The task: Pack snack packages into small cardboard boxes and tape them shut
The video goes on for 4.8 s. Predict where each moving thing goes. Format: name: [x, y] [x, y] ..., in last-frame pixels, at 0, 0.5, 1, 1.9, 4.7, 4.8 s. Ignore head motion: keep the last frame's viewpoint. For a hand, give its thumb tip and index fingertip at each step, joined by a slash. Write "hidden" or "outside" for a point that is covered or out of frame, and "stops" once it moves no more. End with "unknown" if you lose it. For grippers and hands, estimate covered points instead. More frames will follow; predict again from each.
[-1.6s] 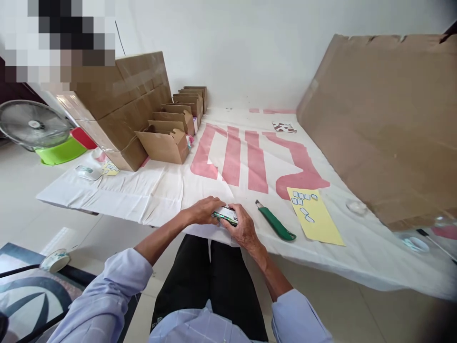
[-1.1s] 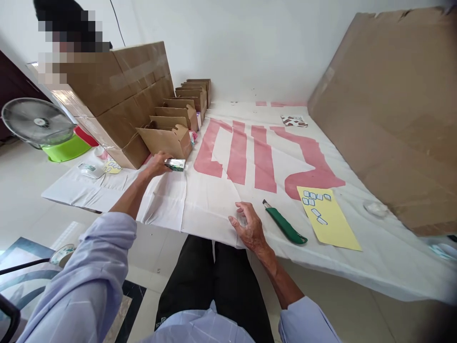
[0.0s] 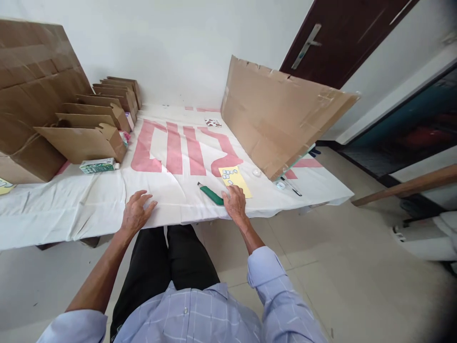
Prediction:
left hand: [153, 202]/[152, 198] [156, 208]/[155, 203] [155, 208]/[153, 204] [157, 227]/[157, 218] unknown
right hand: [222, 193]/[221, 189] [224, 196]/[222, 192] [230, 199]/[226, 195] [227, 210]/[223, 208] [193, 204]/[193, 200] [197, 204]/[196, 202]

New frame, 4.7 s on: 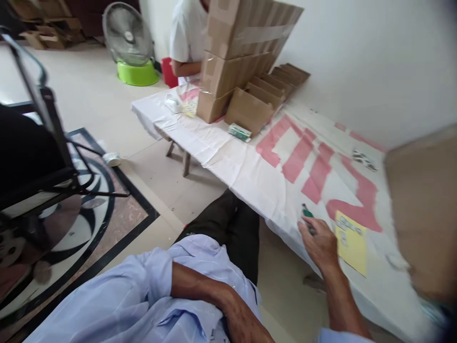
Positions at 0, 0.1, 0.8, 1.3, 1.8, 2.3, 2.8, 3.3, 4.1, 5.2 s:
right hand: [293, 218]/[292, 215] [296, 222]/[293, 219] [347, 256]/[353, 255] [342, 252]/[344, 248] [353, 247]/[347, 240] [348, 239]/[339, 233] [333, 241]/[330, 243] [332, 238]/[327, 242] [333, 238]/[324, 237] [333, 244]/[326, 241]

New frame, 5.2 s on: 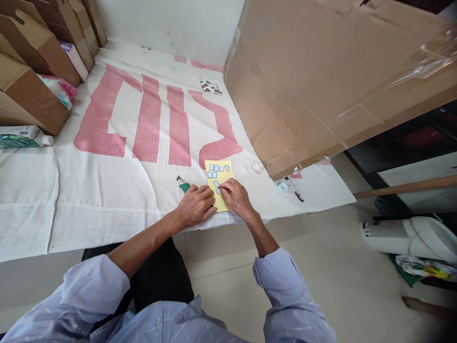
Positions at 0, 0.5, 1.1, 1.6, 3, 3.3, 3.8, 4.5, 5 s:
small blue-bordered label: [219, 191] [218, 191] [220, 191] [222, 186] [221, 176] stops
left hand: [215, 207]/[210, 206] [215, 207]/[210, 206] [216, 199]/[214, 198] stops
right hand: [221, 189]/[216, 190] [220, 189]/[219, 192] [220, 189]/[221, 191] [224, 185]/[224, 187] [222, 176]/[219, 177] [221, 176]/[219, 177] [221, 176]/[220, 178] [223, 179]/[222, 184] [232, 178]/[227, 172]

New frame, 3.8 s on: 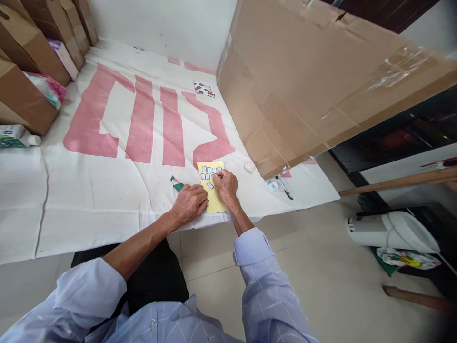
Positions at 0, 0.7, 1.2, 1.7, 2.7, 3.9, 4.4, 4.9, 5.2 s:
right hand: [215, 175]/[213, 178] [217, 178]/[215, 183] [225, 177]/[220, 172] [223, 176]/[218, 171] [210, 184]/[205, 184] [213, 189]/[211, 186] [212, 188]/[213, 189] stops

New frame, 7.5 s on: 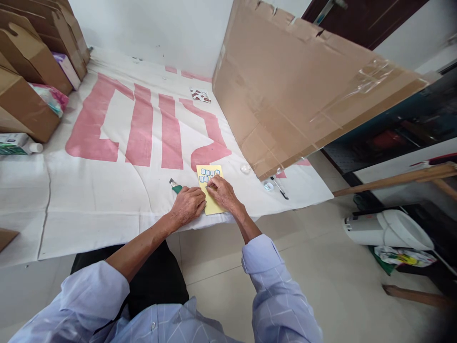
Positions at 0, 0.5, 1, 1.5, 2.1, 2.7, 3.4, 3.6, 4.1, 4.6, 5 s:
small blue-bordered label: [208, 187] [208, 187] [208, 187] [209, 188] [223, 183] [221, 182] [220, 181] [220, 182] [223, 180] stops
right hand: [209, 188]/[208, 188] [209, 186]/[209, 189] [222, 185]/[221, 187] [210, 187]/[208, 189] [224, 182]/[226, 186] [223, 182]/[224, 184] [222, 182]/[221, 182] [222, 182]/[219, 183] [227, 183]/[220, 181] [224, 185]/[220, 183] [224, 189]/[221, 183]

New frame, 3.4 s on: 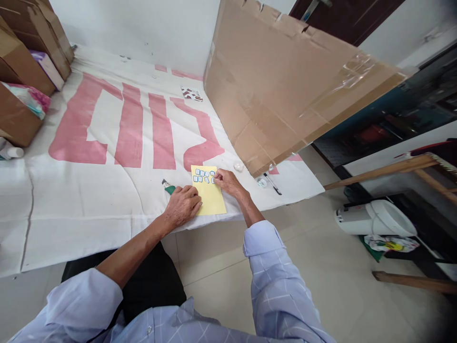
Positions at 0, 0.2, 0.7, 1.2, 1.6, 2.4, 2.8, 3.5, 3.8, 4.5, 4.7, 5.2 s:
small taped cardboard box: outside outside outside outside outside outside outside outside outside [102, 198] [106, 196] [102, 201]
green utility knife: [170, 190] [170, 190] [170, 190] [170, 190] [170, 190] [170, 190] [170, 190] [170, 190] [170, 190] [170, 190] [170, 190] [174, 175]
left hand: [199, 202]/[198, 206] [199, 202]/[197, 205] [199, 202]/[198, 205] [199, 203]/[199, 204] [198, 203]/[199, 205] [198, 205]/[198, 204] [195, 207]/[195, 207] outside outside outside outside outside
right hand: [215, 181]/[215, 181] [216, 181]/[213, 182] [220, 181]/[213, 180] [218, 184]/[213, 181] [218, 187]/[215, 182] [222, 183]/[222, 177] [220, 194]/[218, 188] [174, 196]/[175, 184] [111, 223]/[111, 203] [124, 192]/[117, 185] [136, 188]/[130, 183] [174, 179]/[173, 178]

